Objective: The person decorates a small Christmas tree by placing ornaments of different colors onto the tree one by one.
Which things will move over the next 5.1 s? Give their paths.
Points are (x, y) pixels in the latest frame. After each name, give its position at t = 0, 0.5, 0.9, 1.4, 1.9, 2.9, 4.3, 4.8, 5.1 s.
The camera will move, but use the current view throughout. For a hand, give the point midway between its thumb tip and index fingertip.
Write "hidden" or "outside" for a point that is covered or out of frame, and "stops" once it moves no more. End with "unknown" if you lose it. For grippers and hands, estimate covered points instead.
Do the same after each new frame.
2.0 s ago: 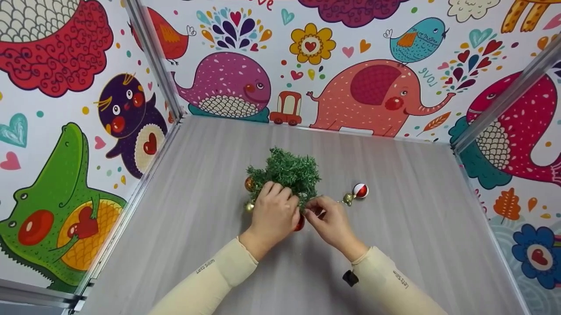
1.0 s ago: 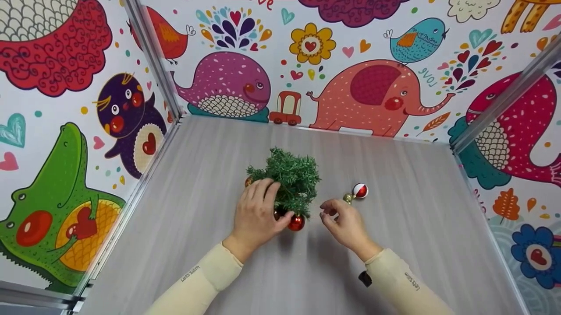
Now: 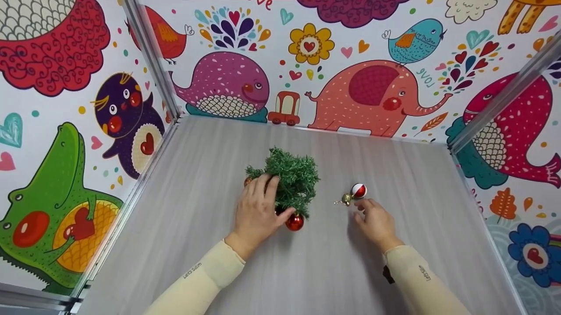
red and white ball ornament: (358, 191) (358, 192) (358, 192) (356, 193) (357, 193) (359, 194) (319, 207) (310, 212) (309, 212)
shiny red ball ornament: (295, 221) (295, 221) (295, 221) (287, 222) (282, 221) (273, 220) stops
left hand: (286, 197) (287, 197) (285, 197) (279, 196) (275, 195) (268, 193) stops
right hand: (356, 214) (362, 198) (359, 194) (358, 195) (358, 196) (360, 199) (320, 213) (311, 218) (310, 219)

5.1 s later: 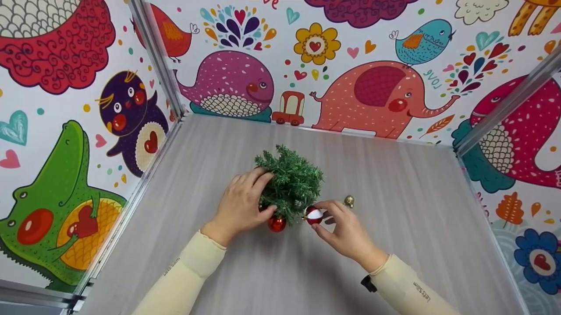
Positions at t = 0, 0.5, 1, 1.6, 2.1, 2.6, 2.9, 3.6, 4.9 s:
red and white ball ornament: (313, 215) (312, 215) (311, 215) (310, 217) (305, 232) (300, 233) (292, 240) (291, 235) (291, 231)
left hand: (274, 194) (276, 196) (289, 213) (293, 219) (293, 224) (295, 224) (294, 223) (287, 224) (282, 222)
right hand: (313, 221) (312, 220) (311, 219) (311, 222) (305, 235) (302, 232) (296, 231) (297, 230) (294, 224)

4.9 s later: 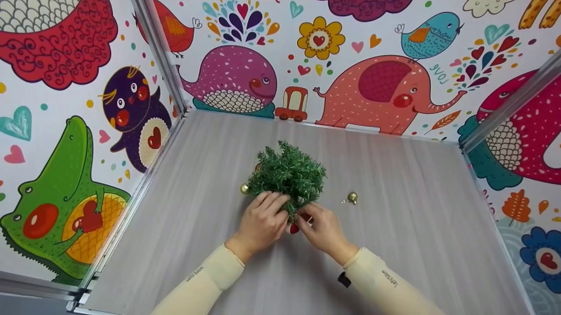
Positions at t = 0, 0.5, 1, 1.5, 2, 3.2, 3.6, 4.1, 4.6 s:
red and white ball ornament: (294, 227) (290, 229) (289, 230) (290, 230) (290, 230) (290, 230) (290, 230) (288, 230) (281, 229)
left hand: (284, 218) (285, 221) (283, 216) (278, 200) (281, 200) (280, 200) (279, 200) (278, 199) (272, 197)
right hand: (297, 221) (296, 222) (300, 222) (313, 224) (327, 223) (353, 200) stops

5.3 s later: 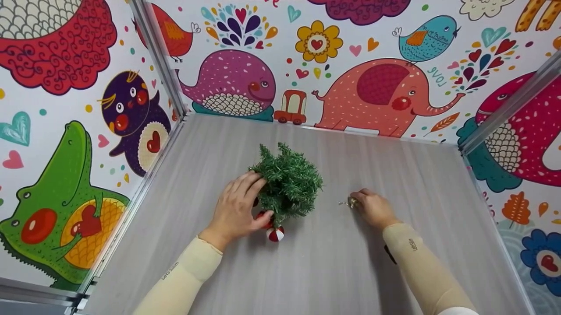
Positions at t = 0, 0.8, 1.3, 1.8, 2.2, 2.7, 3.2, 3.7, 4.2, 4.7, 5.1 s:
small gold ball ornament: (352, 201) (352, 203) (340, 204) (326, 208) (315, 208) (306, 208) (302, 208) (299, 211) (296, 214) stops
left hand: (268, 199) (269, 200) (269, 200) (270, 200) (270, 200) (271, 201) (282, 211) (289, 215) (286, 210) stops
right hand: (353, 204) (353, 206) (341, 208) (326, 212) (316, 214) (307, 214) (304, 215) (300, 217) (298, 220) (296, 216) (291, 216)

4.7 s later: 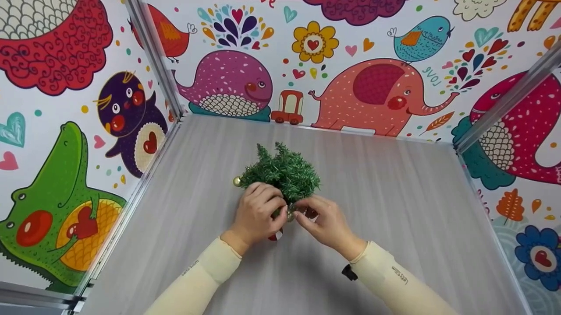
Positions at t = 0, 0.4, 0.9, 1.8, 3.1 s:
small gold ball ornament: (290, 215) (292, 214) (294, 211) (296, 206) (295, 202)
left hand: (284, 209) (285, 209) (285, 205) (287, 199) (286, 196)
right hand: (294, 215) (289, 215) (297, 208) (299, 200) (300, 195)

